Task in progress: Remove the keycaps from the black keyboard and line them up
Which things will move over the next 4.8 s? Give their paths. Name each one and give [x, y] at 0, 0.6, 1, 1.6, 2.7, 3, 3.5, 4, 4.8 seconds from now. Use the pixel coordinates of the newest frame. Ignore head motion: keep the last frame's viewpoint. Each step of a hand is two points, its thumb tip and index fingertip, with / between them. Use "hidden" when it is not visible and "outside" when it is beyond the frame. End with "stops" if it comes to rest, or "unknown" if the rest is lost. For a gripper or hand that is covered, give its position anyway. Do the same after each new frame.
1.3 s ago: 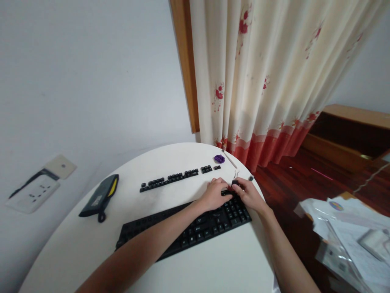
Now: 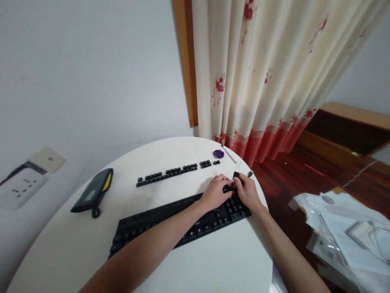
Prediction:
black wire keycap puller: [236, 175] [237, 174] [236, 175] [242, 173] [248, 171] [246, 172] [245, 171] [245, 171] [238, 178]
black keycap: hidden hidden hidden hidden [224, 179] [223, 164] [221, 161] stops
left hand: [234, 193]/[233, 190] [231, 189]/[233, 181] [233, 190]/[237, 185] [232, 188]/[233, 184] [227, 182]/[228, 178] [224, 165]/[225, 159] [222, 163]/[223, 157] [222, 163]/[223, 157] [236, 193]/[236, 191]
right hand: [235, 178]/[235, 184] [236, 177]/[235, 183] [235, 178]/[237, 186] [240, 175]/[239, 183] [246, 173]/[242, 180] [245, 174]/[241, 180] [242, 173]/[239, 181] [243, 174]/[240, 181] [238, 179]/[239, 185]

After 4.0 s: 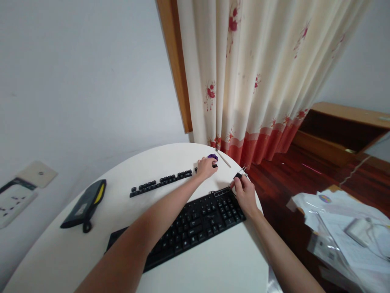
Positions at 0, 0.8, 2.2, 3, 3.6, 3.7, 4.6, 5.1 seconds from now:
black wire keycap puller: [238, 176] [231, 183] [233, 182] [230, 186] [232, 180] [233, 180] [234, 179] [240, 176]
left hand: [217, 168]/[217, 162] [231, 198]/[231, 196] [231, 194]/[231, 194] [231, 195]/[230, 196] [230, 195]/[231, 193] [230, 194]/[231, 191] [232, 197]/[237, 192] [223, 172]/[222, 170]
right hand: [236, 178]/[234, 186] [231, 184]/[233, 190] [232, 184]/[234, 191] [231, 187]/[233, 195] [232, 182]/[234, 190] [233, 182]/[235, 191] [234, 182]/[237, 190] [239, 179]/[236, 186]

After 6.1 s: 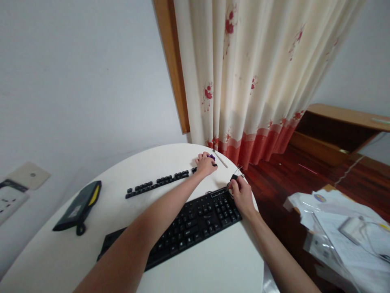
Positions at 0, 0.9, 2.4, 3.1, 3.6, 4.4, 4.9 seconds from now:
black wire keycap puller: [234, 177] [222, 177] [111, 238] [92, 253] [104, 241] [124, 217] [110, 238]
wide black keycap: hidden hidden hidden hidden hidden [120, 215] [128, 207]
left hand: [217, 167]/[215, 165] [112, 213]/[117, 212] [97, 278]/[105, 258] [96, 281]/[104, 261] [98, 273]/[108, 258] [120, 219]/[121, 214] [128, 209]/[130, 205]
right hand: [233, 180]/[231, 187] [218, 179]/[218, 183] [107, 241]/[113, 248] [89, 261]/[87, 273] [101, 243]/[103, 254] [121, 219]/[119, 227] [104, 241]/[106, 252]

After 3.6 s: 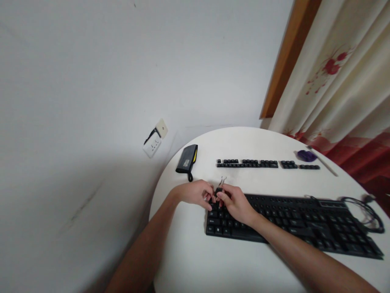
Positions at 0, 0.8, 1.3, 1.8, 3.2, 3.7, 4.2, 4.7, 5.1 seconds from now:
black wire keycap puller: [218, 191] [236, 180] [226, 192] stops
wide black keycap: hidden [218, 174] [220, 171] [220, 167] [222, 171] [221, 169] stops
left hand: [212, 212]/[214, 204] [217, 178]/[218, 174] [219, 172]/[221, 169] [218, 169]/[215, 164] [221, 172]/[223, 170] [220, 170]/[222, 169] [223, 170]/[223, 161] [224, 171]/[223, 162] [221, 171]/[216, 162]
right hand: [218, 192]/[217, 200] [234, 180]/[230, 186] [223, 192]/[223, 201] [223, 193]/[223, 201] stops

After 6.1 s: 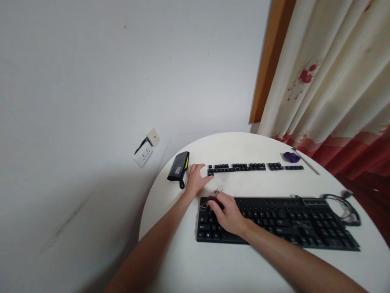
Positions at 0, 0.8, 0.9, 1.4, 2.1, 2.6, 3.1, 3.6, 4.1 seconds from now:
black wire keycap puller: [213, 199] [216, 195] [213, 196] [208, 206] [218, 189] [229, 180] stops
black keycap: hidden hidden hidden hidden hidden [219, 191] [214, 178] stops
left hand: [211, 177]/[206, 166] [210, 185]/[209, 183] [209, 195]/[209, 193] [208, 225]/[208, 210] [214, 209]/[214, 204] [220, 193]/[225, 191] [216, 181]/[216, 177] [217, 182]/[218, 178] [218, 180]/[217, 166]
right hand: [210, 201]/[213, 210] [214, 197]/[216, 205] [212, 199]/[215, 208] [209, 210]/[206, 212] [216, 191]/[219, 199] [228, 182]/[226, 186] stops

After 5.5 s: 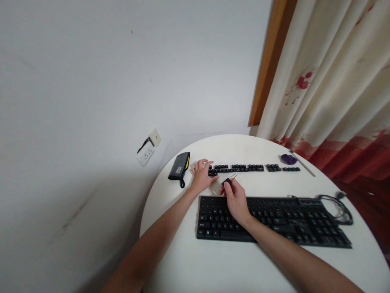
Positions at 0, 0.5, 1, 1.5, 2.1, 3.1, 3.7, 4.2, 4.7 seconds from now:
black wire keycap puller: [227, 181] [227, 182] [227, 181] [218, 194] [214, 203] [236, 179] [240, 177] stops
black keycap: hidden hidden hidden hidden hidden [227, 188] [225, 179] [221, 176] [220, 175]
left hand: [217, 177]/[214, 163] [217, 176]/[213, 162] [216, 177]/[212, 162] [217, 188]/[219, 188] [215, 222]/[214, 208] [229, 192]/[231, 189] [225, 181]/[226, 178] [222, 178]/[223, 176] [221, 178]/[222, 167]
right hand: [226, 183]/[223, 188] [226, 183]/[222, 188] [226, 183]/[223, 189] [218, 198]/[219, 204] [216, 210]/[213, 210] [234, 180]/[231, 184] [239, 178]/[234, 183] stops

